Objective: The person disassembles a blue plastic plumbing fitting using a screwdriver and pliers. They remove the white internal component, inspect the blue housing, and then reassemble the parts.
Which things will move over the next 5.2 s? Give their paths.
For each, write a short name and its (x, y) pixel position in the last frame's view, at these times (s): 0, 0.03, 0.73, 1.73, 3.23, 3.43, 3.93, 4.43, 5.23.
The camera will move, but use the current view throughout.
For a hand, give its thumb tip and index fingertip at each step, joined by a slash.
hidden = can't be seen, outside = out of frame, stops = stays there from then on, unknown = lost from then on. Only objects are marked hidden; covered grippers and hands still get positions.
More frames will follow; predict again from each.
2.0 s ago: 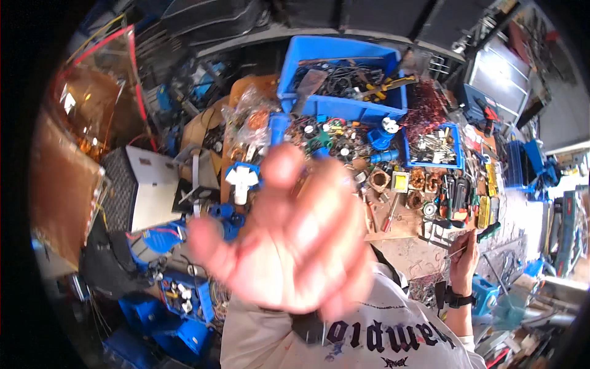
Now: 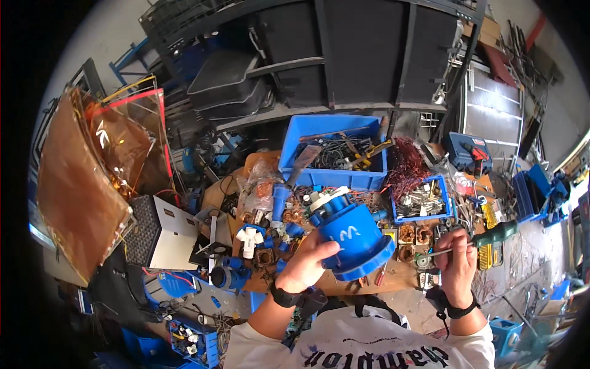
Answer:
blue cylindrical socket fitting with white end plate: (350, 235) (347, 238) (322, 271) (316, 264) (320, 258) (317, 261) (304, 265) (270, 246) (295, 262)
green-handled flathead screwdriver: (479, 240) (477, 242) (417, 314) (392, 336) (450, 292) (437, 290) (441, 287) (440, 346) (439, 290)
left hand: (335, 244)/(347, 222) (334, 250)/(343, 223) (332, 290)/(317, 243) (341, 284)/(308, 244) (310, 268)/(320, 237) (306, 270)/(328, 236) (293, 273)/(308, 236) (267, 281)/(281, 249) (277, 267)/(297, 240)
right hand: (462, 237)/(443, 247) (459, 237)/(440, 248) (365, 293)/(367, 285) (348, 306)/(344, 301) (422, 267)/(420, 269) (402, 276)/(408, 262) (414, 276)/(406, 276) (411, 320)/(386, 307) (401, 299)/(384, 267)

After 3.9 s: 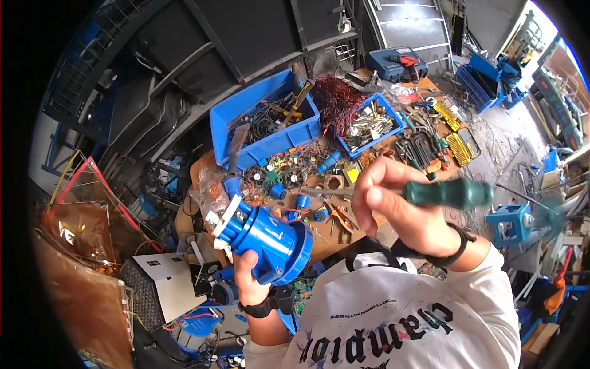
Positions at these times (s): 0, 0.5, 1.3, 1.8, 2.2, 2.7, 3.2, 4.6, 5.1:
blue cylindrical socket fitting with white end plate: (263, 240) (225, 238) (256, 241) (272, 252) (281, 261) (281, 261) (283, 258) (274, 251) (277, 253)
green-handled flathead screwdriver: (413, 193) (440, 280) (406, 196) (372, 200) (381, 210) (382, 208) (383, 214) (394, 183) (381, 199)
left hand: (251, 253)/(255, 209) (235, 274)/(240, 235) (237, 255)/(250, 218) (274, 270)/(255, 218) (281, 283)/(257, 227) (288, 282)/(260, 227) (289, 278)/(258, 226) (294, 274)/(256, 220) (297, 277)/(255, 216)
right hand: (369, 193)/(364, 199) (351, 261)/(319, 251) (350, 229)/(318, 198) (375, 198)/(343, 199) (380, 208)/(361, 212) (376, 213)/(362, 217) (370, 233)/(364, 229) (436, 153)/(382, 169) (409, 208)/(395, 190)

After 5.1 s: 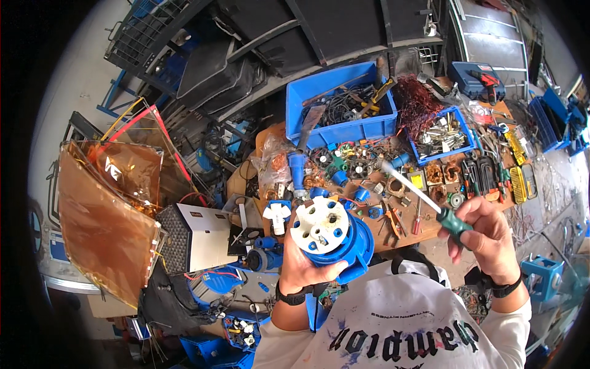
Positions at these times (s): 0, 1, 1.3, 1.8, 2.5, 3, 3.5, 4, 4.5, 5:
green-handled flathead screwdriver: (442, 215) (430, 255) (433, 257) (427, 256) (425, 246) (414, 236) (429, 244) (416, 238) (422, 243) (413, 246)
left hand: (343, 267)/(319, 200) (335, 270)/(336, 211) (338, 273)/(329, 209) (337, 270)/(320, 212) (338, 263)/(326, 213) (333, 262)/(321, 209) (337, 262)/(323, 210) (337, 262)/(327, 215) (330, 257)/(328, 208) (326, 254)/(341, 203)
right hand: (465, 232)/(456, 210) (440, 267)/(425, 247) (445, 261)/(424, 253) (437, 261)/(415, 253) (437, 258)/(420, 240) (441, 254)/(418, 232) (441, 258)/(422, 237) (442, 255)/(415, 236) (432, 256)/(416, 234) (417, 258)/(406, 234)

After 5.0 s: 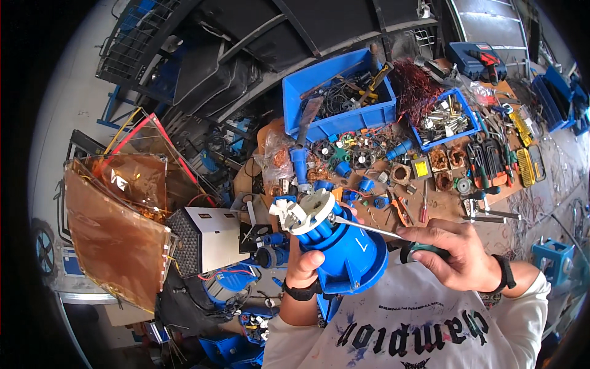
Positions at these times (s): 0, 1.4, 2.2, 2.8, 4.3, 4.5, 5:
blue cylindrical socket fitting with white end plate: (334, 242) (340, 233) (340, 206) (345, 204) (364, 195) (366, 195) (377, 194)
green-handled flathead screwdriver: (411, 244) (421, 221) (416, 198) (405, 196) (402, 211) (405, 223) (427, 198)
left hand: (319, 256)/(336, 201) (335, 253)/(326, 189) (292, 202)/(341, 174) (302, 207)/(336, 175) (309, 185)/(361, 166) (313, 184)/(365, 166) (344, 192)/(374, 176)
right hand: (416, 256)/(403, 233) (408, 251)/(419, 224) (392, 235)/(385, 195) (370, 241)/(369, 192) (373, 251)/(398, 203) (382, 240)/(403, 204) (397, 242)/(427, 187)

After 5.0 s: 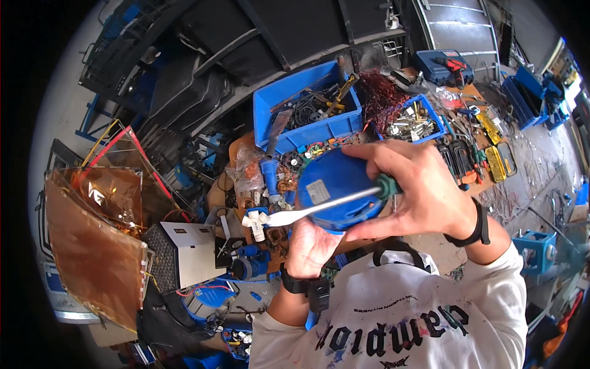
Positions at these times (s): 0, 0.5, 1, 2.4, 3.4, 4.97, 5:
blue cylindrical socket fitting with white end plate: (337, 191) (350, 231) (364, 229) (345, 242) (250, 229) (244, 224) (244, 224)
green-handled flathead screwdriver: (383, 188) (311, 148) (295, 119) (320, 184) (395, 201) (363, 238) (362, 240)
left hand: (308, 193)/(337, 177) (316, 203)/(347, 197) (316, 204)/(350, 199) (328, 205)/(357, 196) (271, 232)/(230, 225) (268, 226)/(232, 213) (267, 226)/(233, 213)
right hand: (359, 232)/(381, 177) (317, 215)/(367, 147) (311, 201)/(359, 122) (314, 236)/(333, 158) (382, 203)/(384, 208) (366, 250)/(355, 233) (366, 252)/(354, 235)

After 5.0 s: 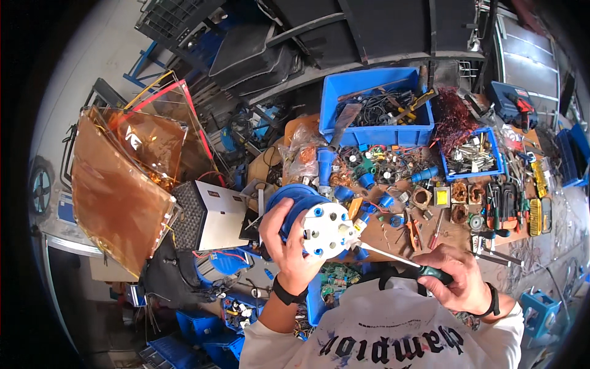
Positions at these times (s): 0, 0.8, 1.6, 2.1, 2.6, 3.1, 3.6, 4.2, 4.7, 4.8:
blue cylindrical socket fitting with white end plate: (310, 223) (310, 230) (314, 230) (305, 240) (304, 258) (301, 260) (303, 253) (331, 233) (366, 213) (376, 217)
green-handled flathead screwdriver: (423, 269) (418, 280) (419, 270) (441, 252) (434, 237) (430, 234) (430, 234) hidden hidden hidden
red-handled screwdriver: (434, 236) (434, 236) (434, 236) (434, 236) (434, 236) (435, 235) (434, 235) (432, 230) (417, 206) (428, 209)
left hand: (332, 230)/(303, 211) (326, 236)/(306, 220) (330, 237)/(314, 222) (296, 237)/(288, 229) (293, 253)/(292, 249) (288, 256)/(288, 253) (288, 250)/(290, 246) (317, 237)/(315, 218) (360, 230)/(329, 190) (373, 237)/(337, 190)
right hand: (422, 282)/(418, 263) (419, 293)/(414, 273) (421, 282)/(415, 264) (439, 261)/(442, 250) (429, 245)/(438, 235) (432, 241)/(439, 239) (431, 244)/(439, 241) (428, 237)/(424, 236) (399, 247)/(395, 210) (404, 249)/(402, 207)

